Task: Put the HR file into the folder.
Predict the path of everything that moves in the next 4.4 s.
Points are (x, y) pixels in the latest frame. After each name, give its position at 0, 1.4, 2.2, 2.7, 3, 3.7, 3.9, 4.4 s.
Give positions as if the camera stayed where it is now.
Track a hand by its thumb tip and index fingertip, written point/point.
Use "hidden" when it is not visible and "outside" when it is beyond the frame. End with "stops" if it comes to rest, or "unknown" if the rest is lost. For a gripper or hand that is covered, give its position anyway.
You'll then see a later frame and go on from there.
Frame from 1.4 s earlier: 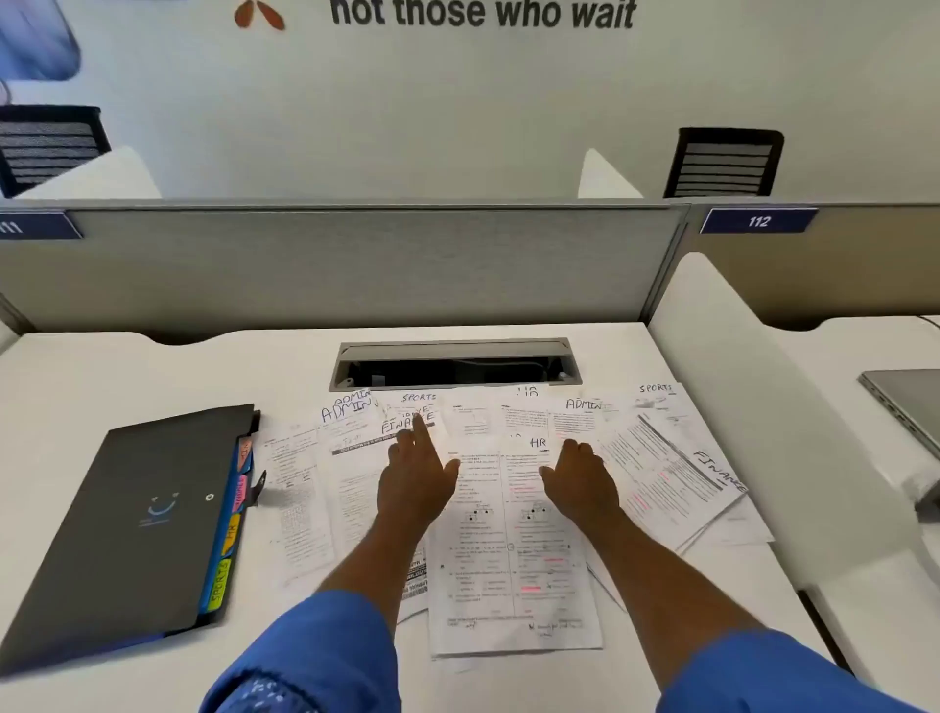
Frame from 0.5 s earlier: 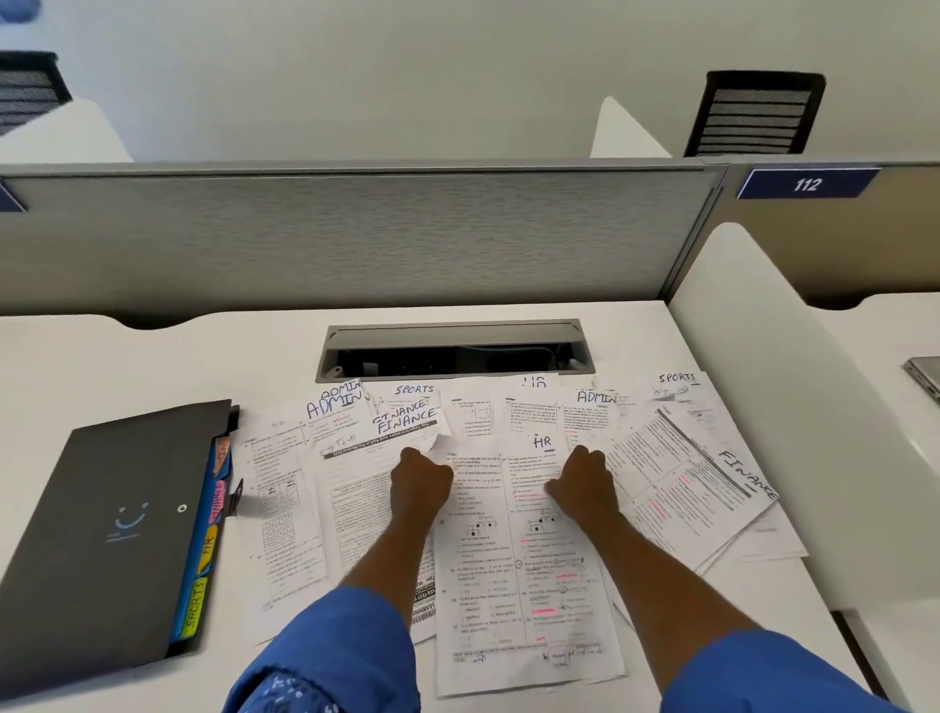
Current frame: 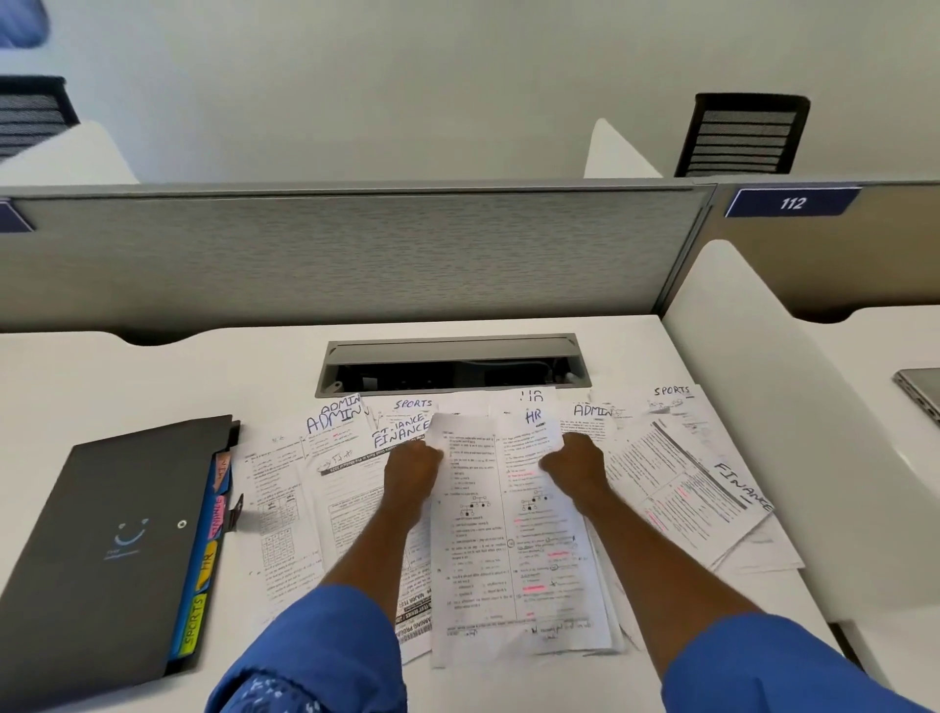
paper stack marked HR: (514, 540) (511, 386) (345, 425) (309, 477) (308, 501) (299, 507) (306, 504) (305, 498)
left hand: (440, 457)/(439, 463) (449, 396)/(454, 397) (273, 405)/(276, 397) (178, 513)/(188, 523) (207, 564)/(187, 521) (210, 533)/(193, 524) (216, 525)/(194, 514) (211, 524)/(203, 510)
right hand: (547, 465)/(550, 453) (543, 398)/(542, 383) (397, 447)/(393, 420) (348, 502)/(351, 477) (342, 524)/(346, 498) (327, 531)/(331, 508) (329, 527)/(336, 505) (330, 521)/(333, 501)

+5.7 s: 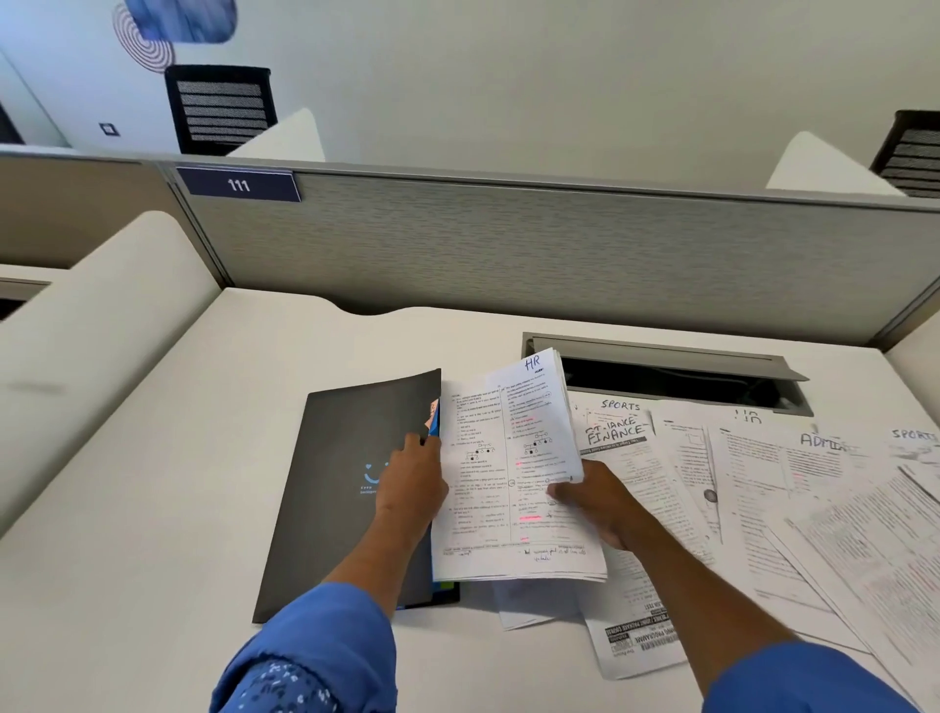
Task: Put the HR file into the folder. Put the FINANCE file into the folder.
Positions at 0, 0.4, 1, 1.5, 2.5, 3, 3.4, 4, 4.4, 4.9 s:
paper stack marked HR: (513, 473) (491, 476) (472, 468) (455, 472) (441, 464) (437, 469) hidden hidden hidden hidden
left hand: (428, 464)/(432, 449) (422, 456)/(428, 438) (426, 453)/(431, 433) (431, 454)/(431, 430) (420, 452)/(427, 421) (432, 450)/(425, 417) (464, 454)/(441, 428) (581, 425)/(533, 389) (584, 458)/(530, 448) (588, 464)/(537, 471)
right hand: (549, 496)/(541, 480) (517, 493)/(509, 477) (484, 485)/(477, 468) (461, 470)/(465, 453) (440, 478)/(425, 473) (443, 485)/(429, 495) (498, 436)/(493, 428) (631, 439)/(654, 416) (659, 463)/(675, 445) (663, 479)/(676, 462)

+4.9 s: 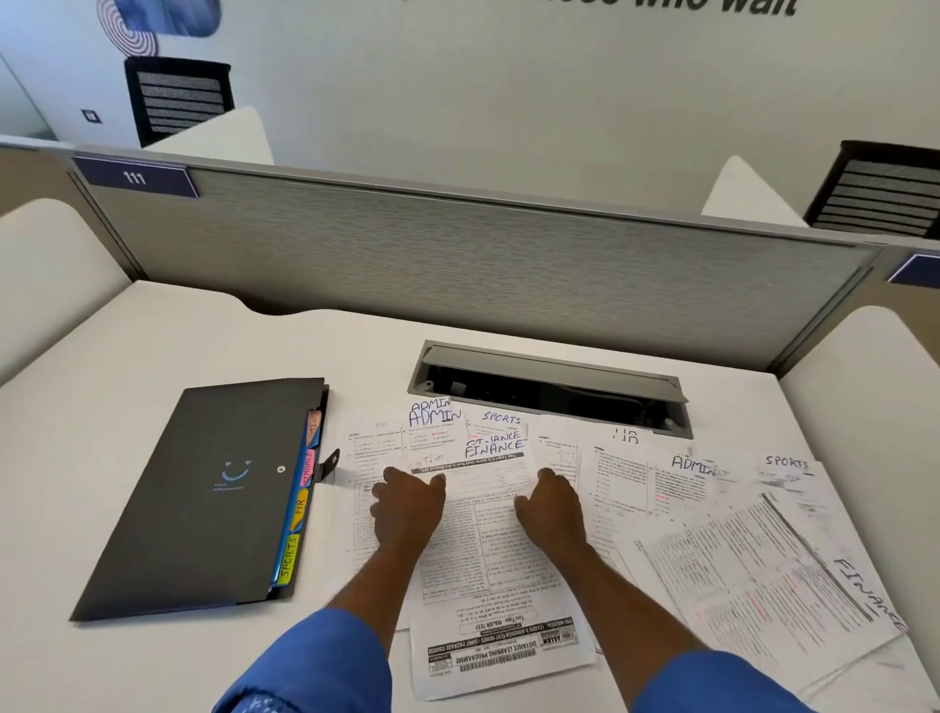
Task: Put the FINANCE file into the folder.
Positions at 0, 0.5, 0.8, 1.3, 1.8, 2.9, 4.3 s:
paper stack marked FINANCE with black banners: (489, 566) (489, 561) (481, 549) (487, 472) (512, 417) (716, 522) (758, 583)
paper stack marked FINANCE with pink highlights: (764, 591) (764, 591) (764, 591) (764, 591) (764, 591) (764, 591) (768, 623)
left hand: (441, 476)/(395, 482) (427, 488)/(418, 480) (419, 479)/(419, 473) (427, 426)/(424, 411) (447, 413)/(446, 396) (653, 462)/(661, 459) (717, 524)/(692, 488)
right hand: (519, 495)/(540, 478) (531, 500)/(543, 475) (536, 499)/(543, 470) (531, 440)/(525, 422) (551, 427)/(551, 406) (773, 548)/(763, 527) (842, 613)/(838, 610)

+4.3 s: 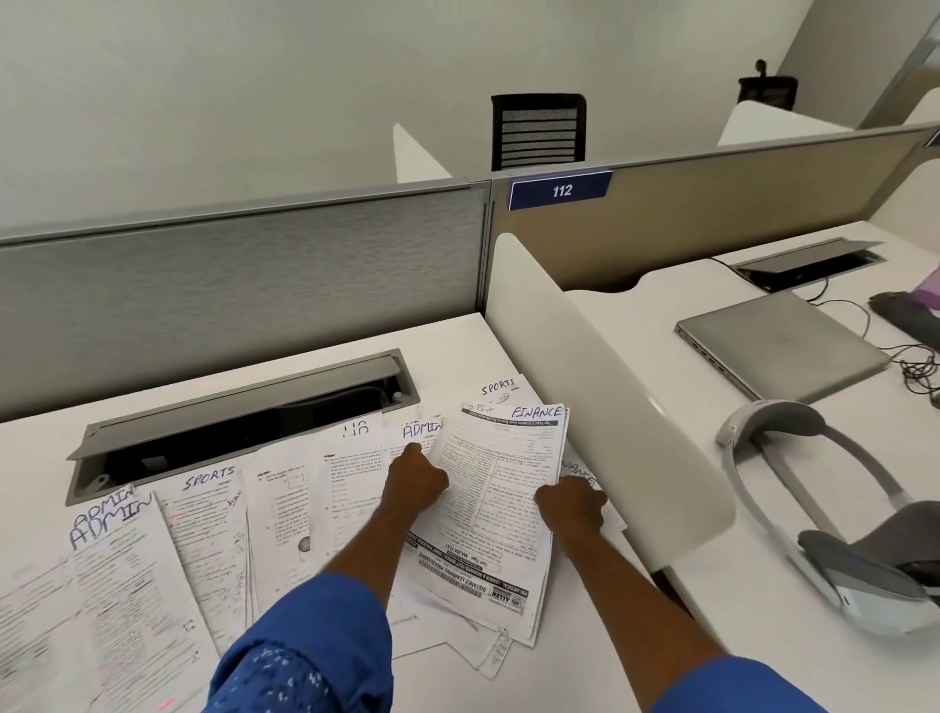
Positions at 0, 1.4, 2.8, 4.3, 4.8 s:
paper stack marked FINANCE with black banners: (489, 507) (474, 450) (450, 398) (270, 474) (85, 569)
paper stack marked FINANCE with pink highlights: (566, 507) (536, 471) hidden hidden hidden
left hand: (441, 476)/(419, 452) (428, 447)/(400, 435) (396, 426)/(397, 416) (175, 491)/(185, 466) outside
right hand: (548, 496)/(552, 493) (527, 439)/(524, 423) (494, 412)/(488, 384) (320, 490)/(312, 459) (153, 549)/(153, 524)

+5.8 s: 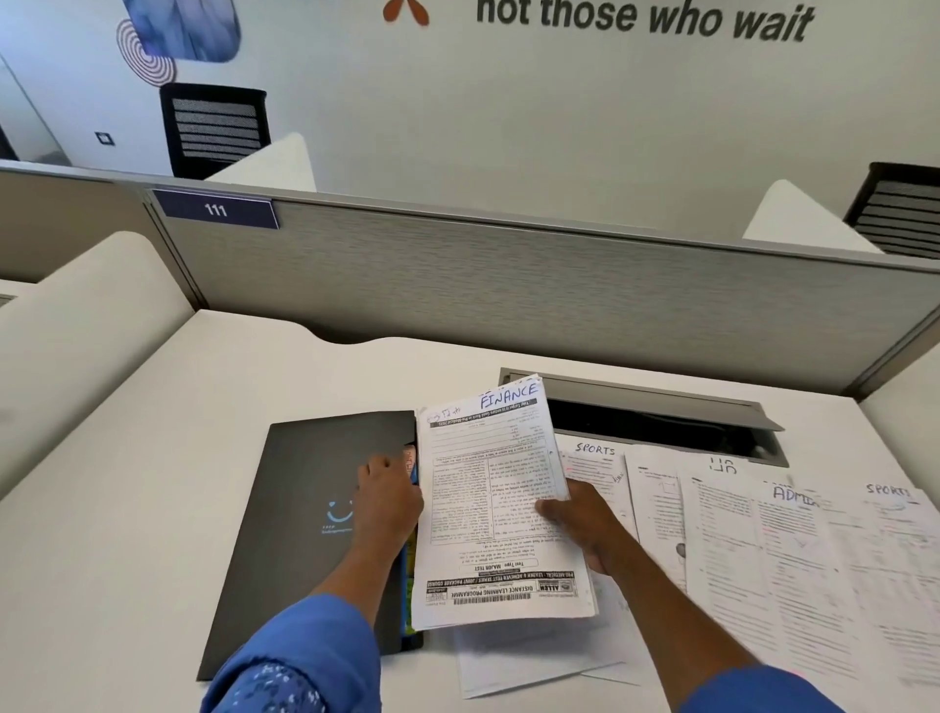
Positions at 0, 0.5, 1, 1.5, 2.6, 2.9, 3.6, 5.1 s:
black expanding folder with coloured tabs: (316, 529) (318, 533) (318, 533) (315, 531) (317, 519) (321, 519) (326, 519) (342, 525)
paper stack marked FINANCE with black banners: (493, 504) (499, 506) (499, 508) (491, 503) (455, 499) (445, 503) (431, 510) (423, 514)
left hand: (408, 483)/(402, 470) (419, 480)/(398, 464) (408, 471)/(400, 462) (410, 470)/(405, 467) (394, 441)/(397, 419) (397, 441)/(398, 418) (395, 443)/(401, 437) (405, 447)/(409, 449)
right hand: (535, 509)/(527, 491) (536, 508)/(529, 492) (534, 508)/(528, 491) (529, 505)/(522, 488) (481, 505)/(468, 489) (459, 496)/(451, 483) (427, 517)/(414, 497) (421, 524)/(410, 526)

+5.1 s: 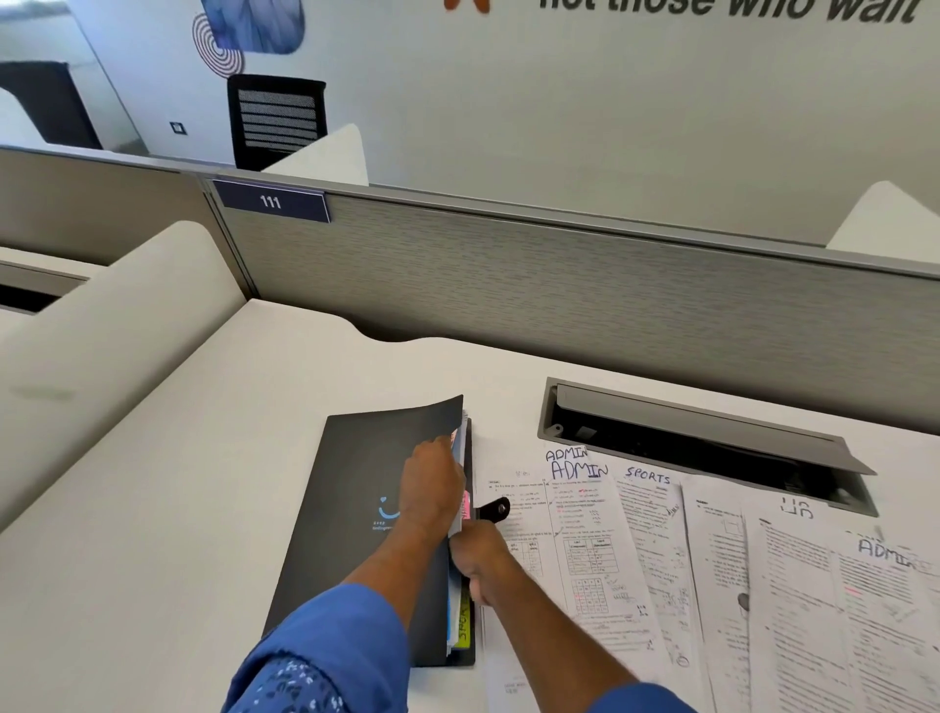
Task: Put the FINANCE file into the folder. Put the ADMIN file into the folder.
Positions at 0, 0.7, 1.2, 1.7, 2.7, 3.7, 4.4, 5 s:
paper stack marked FINANCE with black banners: (458, 529) (458, 488) hidden hidden hidden hidden hidden hidden
paper stack marked ADMIN: (566, 573) (566, 573) (566, 573) (566, 573) (572, 595) (580, 576) (688, 449) (688, 477)
left hand: (444, 459)/(447, 460) (445, 462)/(449, 460) (472, 462)/(469, 441) (544, 471)/(527, 431) (572, 538)/(522, 501) (571, 517)/(537, 497) (614, 431)/(580, 384) (623, 476)/(607, 458)
right hand: (455, 541)/(443, 540) (458, 528)/(442, 535) (492, 506)/(484, 520) (575, 484)/(612, 462) (596, 530)/(614, 516) (615, 526)/(601, 509) (741, 465)/(746, 437) (727, 498)/(726, 469)

